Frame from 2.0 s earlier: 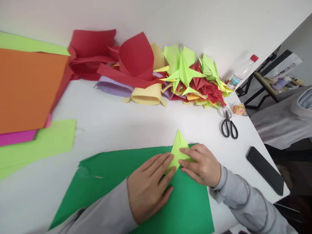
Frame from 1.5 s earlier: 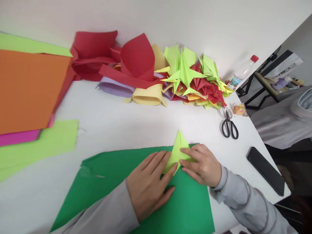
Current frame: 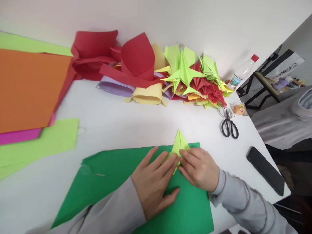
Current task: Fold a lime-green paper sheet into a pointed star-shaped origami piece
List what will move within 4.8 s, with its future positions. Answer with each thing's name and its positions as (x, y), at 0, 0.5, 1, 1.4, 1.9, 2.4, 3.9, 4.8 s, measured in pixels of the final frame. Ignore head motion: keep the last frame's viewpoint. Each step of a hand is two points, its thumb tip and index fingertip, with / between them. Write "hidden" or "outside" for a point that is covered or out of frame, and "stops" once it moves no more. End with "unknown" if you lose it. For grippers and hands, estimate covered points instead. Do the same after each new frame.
left hand: (181, 186)/(180, 163) (175, 174)/(173, 154) (172, 172)/(174, 154) (159, 162)/(158, 152) (177, 184)/(179, 168) (167, 172)/(162, 162) (168, 174)/(178, 173) (169, 173)/(175, 171)
right hand: (178, 167)/(179, 161) (180, 166)/(179, 160) (177, 170)/(176, 161) (180, 163)/(180, 154) (180, 162)/(180, 154) (180, 162)/(181, 154) (181, 170)/(183, 167) (180, 171)/(178, 163)

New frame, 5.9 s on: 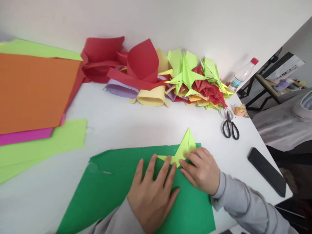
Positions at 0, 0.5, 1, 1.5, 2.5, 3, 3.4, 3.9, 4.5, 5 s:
lime-green origami paper: (184, 148) (185, 148) (183, 145) (183, 144) (184, 145) (183, 145) (178, 148) (179, 160) stops
left hand: (179, 183)/(177, 165) (182, 184)/(180, 165) (181, 183)/(183, 166) (183, 183)/(185, 166) (182, 185)/(184, 169) (182, 188)/(185, 170) (179, 196)/(187, 177) (166, 170)/(180, 165) (173, 175)/(183, 167) (176, 179)/(185, 168)
right hand: (180, 169)/(179, 162) (181, 169)/(179, 162) (182, 167)/(182, 162) (184, 162)/(185, 160) (190, 158)/(189, 148) (191, 157)/(191, 147) (191, 154)/(188, 153) (191, 157)/(181, 161) (195, 154)/(191, 159) (196, 153)/(189, 156)

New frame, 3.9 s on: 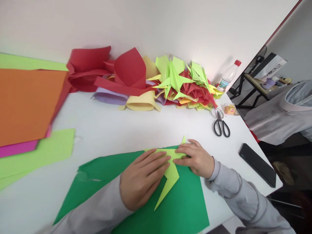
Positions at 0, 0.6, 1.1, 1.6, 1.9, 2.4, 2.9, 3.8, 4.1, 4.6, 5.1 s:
lime-green origami paper: (171, 161) (172, 162) (172, 161) (172, 162) (172, 163) (168, 154) (168, 149) (168, 148) (168, 148) (169, 151) (168, 153)
left hand: (158, 172)/(172, 166) (165, 177)/(176, 168) (169, 180)/(177, 169) (169, 188)/(177, 177) (166, 195)/(179, 182) (163, 179)/(169, 172) (157, 171)/(166, 165) (165, 168)/(167, 163) (163, 166)/(166, 164) (167, 163)/(168, 159) (161, 161)/(162, 153)
right hand: (184, 158)/(174, 162) (187, 155)/(184, 159) (188, 154)/(181, 157) (186, 155)/(177, 159) (186, 159)/(178, 159) (182, 162)/(181, 156) (183, 162)/(181, 156) (179, 159)/(178, 157) (175, 168)/(175, 161) (173, 166)/(173, 166) (170, 168)/(173, 153)

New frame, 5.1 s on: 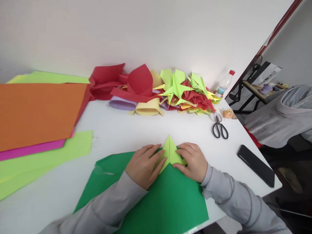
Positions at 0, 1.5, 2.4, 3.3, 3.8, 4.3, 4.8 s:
lime-green origami paper: (170, 152) (170, 167) (167, 162) (174, 162) (169, 152) (174, 162) (175, 160)
left hand: (164, 159)/(165, 152) (154, 170)/(160, 175) (162, 167)/(166, 167) (155, 167)/(166, 156) (171, 159)/(171, 151) (172, 164)/(176, 159) (170, 157)/(172, 158)
right hand: (172, 165)/(175, 153) (182, 167)/(182, 166) (174, 169)/(177, 168) (181, 155)/(184, 153) (178, 154)/(183, 157) unknown

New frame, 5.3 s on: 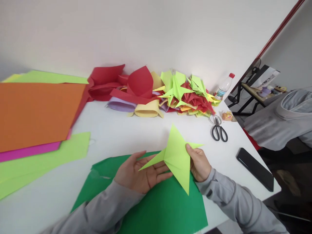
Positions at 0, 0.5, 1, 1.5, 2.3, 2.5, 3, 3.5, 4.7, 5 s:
lime-green origami paper: (176, 155) (172, 160) (149, 142) (143, 141) (137, 138) (137, 137) (143, 116) (143, 114) (148, 116) (148, 115)
black-handled scissors: (218, 129) (218, 129) (218, 129) (218, 129) (217, 127) (217, 127) (204, 138) (176, 137) (172, 148) (172, 148)
left hand: (153, 151)/(169, 155) (175, 164)/(173, 160) (157, 150)/(154, 144) (151, 146)/(146, 142) (146, 144)/(141, 134) (146, 145)/(141, 135) (153, 127)/(149, 117) (150, 121)/(148, 115) (153, 121)/(154, 120) (153, 122)/(153, 120)
right hand: (186, 145)/(180, 154) (176, 159)/(175, 161) (170, 170)/(173, 172) (173, 162)/(174, 167) (217, 135)/(220, 128) (216, 135)/(221, 127) (205, 132)/(196, 141) (185, 129)/(166, 147) (173, 149)/(166, 162) (174, 150)/(166, 162)

